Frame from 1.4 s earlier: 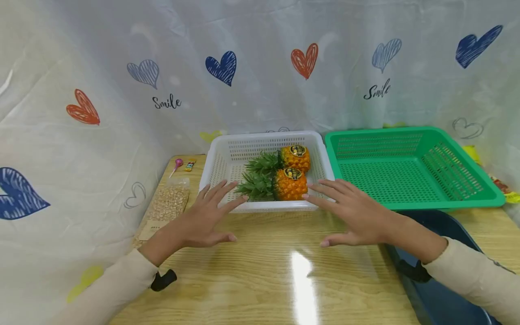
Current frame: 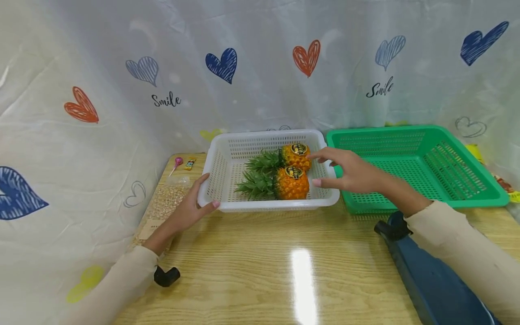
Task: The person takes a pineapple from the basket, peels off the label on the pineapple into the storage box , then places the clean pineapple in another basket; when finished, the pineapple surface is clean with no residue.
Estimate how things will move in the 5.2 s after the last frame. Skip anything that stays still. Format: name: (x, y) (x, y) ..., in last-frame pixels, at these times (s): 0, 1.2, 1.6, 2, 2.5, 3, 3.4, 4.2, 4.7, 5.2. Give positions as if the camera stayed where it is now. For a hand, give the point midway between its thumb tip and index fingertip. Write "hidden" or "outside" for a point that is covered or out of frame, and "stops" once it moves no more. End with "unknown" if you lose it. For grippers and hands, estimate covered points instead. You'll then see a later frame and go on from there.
right hand: (309, 170) (290, 144) (289, 145) (287, 147) (285, 150) (285, 153) (285, 153) (283, 154) stops

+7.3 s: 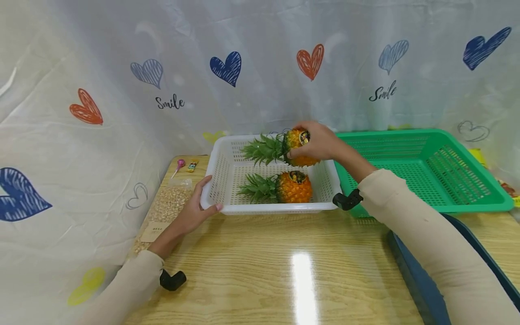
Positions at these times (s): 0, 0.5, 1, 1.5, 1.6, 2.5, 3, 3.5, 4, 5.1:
small pineapple with green crown: (292, 148) (298, 159) (298, 181) (300, 196) (302, 202) (301, 255) (301, 246) (300, 245) (300, 245) hidden
round black and yellow label: (304, 137) (311, 147) (315, 169) (322, 188) (324, 193) (322, 242) (320, 237) stops
right hand: (288, 141) (293, 151) (296, 174) (299, 192) (300, 197) (298, 247) (300, 239) stops

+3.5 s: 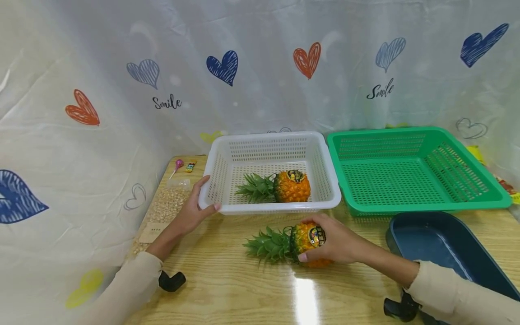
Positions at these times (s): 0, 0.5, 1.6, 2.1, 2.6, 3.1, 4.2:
left hand: (212, 189) (212, 189) (206, 185) (260, 226) (281, 237) (285, 246) (283, 246)

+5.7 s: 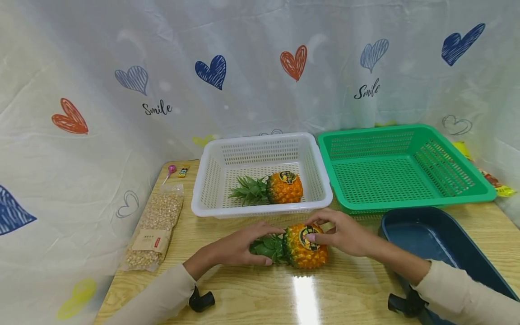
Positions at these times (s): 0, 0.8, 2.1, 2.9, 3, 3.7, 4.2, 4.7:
round black and yellow label: (310, 237) (311, 238) (310, 239) (309, 237) (309, 237) (328, 242) (342, 244) (359, 253)
right hand: (304, 233) (306, 233) (306, 235) (306, 235) (306, 235) (325, 236) (338, 237) (354, 245)

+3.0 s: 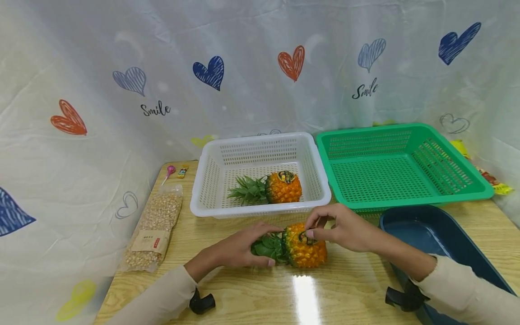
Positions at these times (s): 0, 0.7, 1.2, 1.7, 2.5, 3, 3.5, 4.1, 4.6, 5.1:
round black and yellow label: (308, 237) (327, 242) (341, 244) (357, 253) (403, 246) (404, 242) (396, 238) stops
right hand: (305, 234) (323, 236) (336, 237) (352, 244) (400, 234) (400, 231) (392, 229) (394, 229) (401, 225) (390, 221)

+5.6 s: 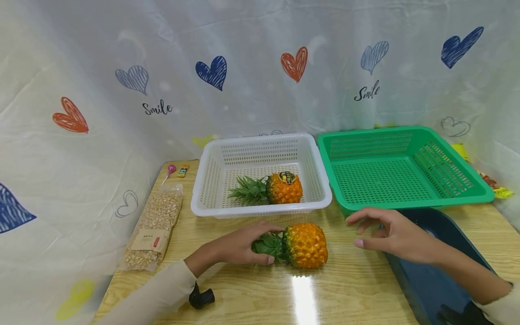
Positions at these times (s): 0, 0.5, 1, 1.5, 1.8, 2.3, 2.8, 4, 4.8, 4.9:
small pineapple with green crown: (296, 246) (296, 246) (296, 246) (295, 246) (295, 246) (295, 246) (295, 246) (317, 239) (343, 225) (346, 220)
right hand: (351, 231) (324, 233) (305, 233) (295, 237) (292, 240) (294, 243) (294, 243) (316, 233) (346, 218) (349, 213)

